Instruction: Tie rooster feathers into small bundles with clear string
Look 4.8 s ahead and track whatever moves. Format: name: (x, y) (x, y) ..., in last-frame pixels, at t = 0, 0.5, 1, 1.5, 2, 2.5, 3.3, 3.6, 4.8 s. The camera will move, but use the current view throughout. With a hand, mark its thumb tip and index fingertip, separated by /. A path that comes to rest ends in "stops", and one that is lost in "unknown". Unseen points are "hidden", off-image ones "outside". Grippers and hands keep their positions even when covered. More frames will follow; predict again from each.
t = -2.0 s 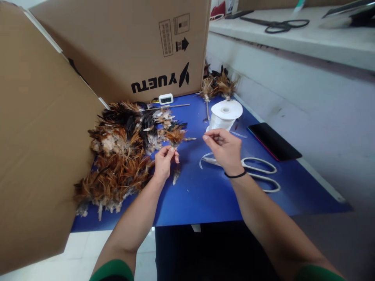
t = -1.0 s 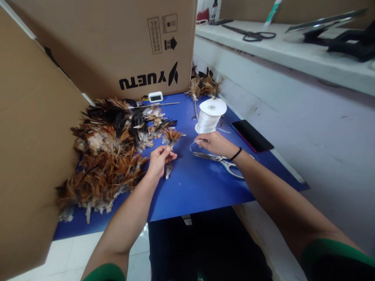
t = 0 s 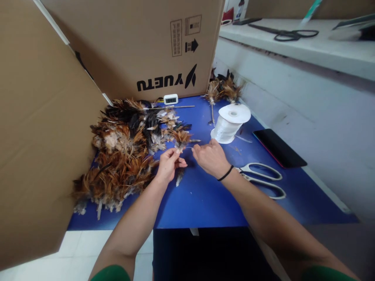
small brown feather bundle: (182, 140) (183, 141) (177, 138) (172, 133) (166, 134) (165, 137) (176, 138) (181, 146) (189, 154)
white spool of string: (230, 123) (230, 123) (230, 123) (230, 123) (225, 121) (235, 121) (241, 124) stops
clear string: (190, 148) (188, 150) (187, 146) (185, 124) (181, 128) (183, 151) (179, 149) (180, 152) (181, 152)
left hand: (183, 149)/(181, 153) (184, 149)/(183, 154) (177, 145)/(177, 148) (170, 144)/(171, 145) (164, 142)/(165, 143) (164, 142)/(165, 144) (175, 145)/(176, 149) (180, 153)/(183, 158) (186, 157)/(188, 164)
right hand: (194, 149)/(198, 153) (194, 151)/(197, 154) (196, 146)/(197, 147) (200, 111)/(198, 112) (196, 134)/(195, 131) (215, 140)/(210, 143) (186, 149)/(184, 151) (186, 152)/(187, 154) (184, 153)/(186, 154)

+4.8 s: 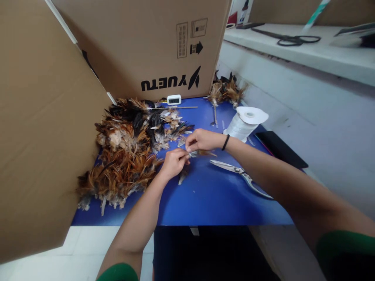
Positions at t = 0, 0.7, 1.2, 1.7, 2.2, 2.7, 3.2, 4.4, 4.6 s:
small brown feather bundle: (192, 154) (189, 140) (190, 140) (190, 140) (189, 140) (190, 142) (189, 144) (189, 158) (189, 159)
left hand: (190, 156)/(191, 163) (181, 148)/(184, 150) (184, 150)/(186, 153) (184, 146)/(185, 149) (184, 149)/(185, 152) (186, 151)/(188, 151) (188, 153)/(188, 151) (190, 150)/(188, 152) (191, 151)/(188, 151)
right hand: (188, 152)/(190, 153) (185, 148)/(183, 151) (184, 145)/(187, 151) (188, 145)/(192, 151) (186, 147)/(192, 153) (188, 149)/(197, 154) (189, 152)/(194, 156) (192, 154)/(190, 155) (193, 152)/(190, 154)

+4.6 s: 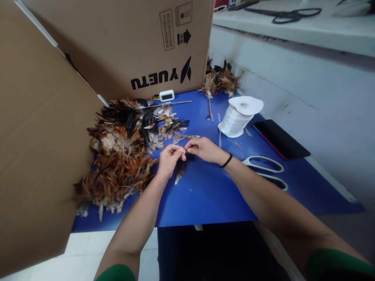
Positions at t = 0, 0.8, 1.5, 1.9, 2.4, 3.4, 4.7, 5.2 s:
left hand: (184, 149)/(182, 149) (189, 155)/(183, 153) (190, 155)/(185, 155) (189, 155)/(184, 154) (190, 156)/(186, 156) (189, 159)/(181, 155) (186, 155)/(179, 151) (186, 155)/(180, 150)
right hand: (188, 150)/(185, 152) (192, 149)/(187, 153) (188, 147)/(186, 148) (191, 153)/(186, 155) (188, 156)/(191, 158) (196, 150)/(189, 148) (189, 155)/(190, 149) (190, 155)/(190, 151)

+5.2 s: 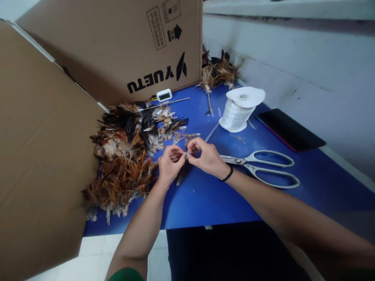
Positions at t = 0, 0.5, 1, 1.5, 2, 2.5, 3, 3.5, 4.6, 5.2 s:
small brown feather bundle: (187, 159) (189, 148) (188, 146) (189, 145) (188, 145) (189, 143) (187, 144) (188, 143) (185, 144) (174, 145)

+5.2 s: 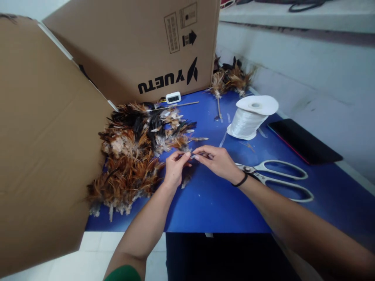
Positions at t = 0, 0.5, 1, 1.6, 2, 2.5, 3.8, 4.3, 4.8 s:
small brown feather bundle: (183, 146) (176, 143) (172, 145) (172, 141) (172, 142) (173, 143) stops
clear string: (193, 155) (203, 158) (206, 156) (202, 154) (201, 151) (202, 153) (206, 158) (209, 165) (209, 165)
large silver scissors: (264, 174) (264, 174) (259, 173) (235, 203) (219, 189) (212, 179) (208, 174) stops
left hand: (191, 152)/(189, 154) (186, 150)/(183, 152) (182, 148)/(181, 149) (180, 148)/(180, 150) (179, 148)/(179, 151) (182, 150)/(180, 153) (187, 155)/(186, 156) stops
right hand: (197, 155)/(194, 154) (232, 155)/(228, 151) (274, 182)/(264, 173) (231, 211)/(223, 189) (214, 199)/(215, 179) (207, 188)/(211, 171) (207, 179)/(206, 166) (206, 178)/(206, 168) (206, 182)/(207, 167)

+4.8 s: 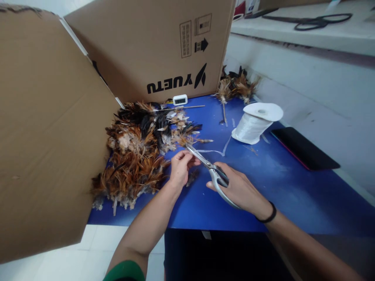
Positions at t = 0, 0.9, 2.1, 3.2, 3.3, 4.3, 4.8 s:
small brown feather bundle: (183, 142) (184, 141) (186, 152) (149, 179) (149, 179) (156, 169) (156, 169)
large silver scissors: (215, 172) (216, 172) (226, 157) (227, 160) (228, 160) (225, 158) (227, 155)
small gray-brown feather: (191, 179) (191, 179) (191, 179) (191, 179) (191, 179) (190, 170) (190, 142)
left hand: (194, 153)/(192, 156) (195, 152)/(193, 155) (194, 155)/(191, 155) (157, 190)/(156, 192) (157, 191)/(155, 192) (185, 173)/(187, 174) (188, 150)/(189, 146)
right hand: (211, 181)/(212, 167) (212, 179)/(212, 171) (229, 159)/(230, 152) (229, 161)/(226, 157) (229, 161)/(226, 157) (228, 163)/(225, 156) (230, 160)/(231, 147)

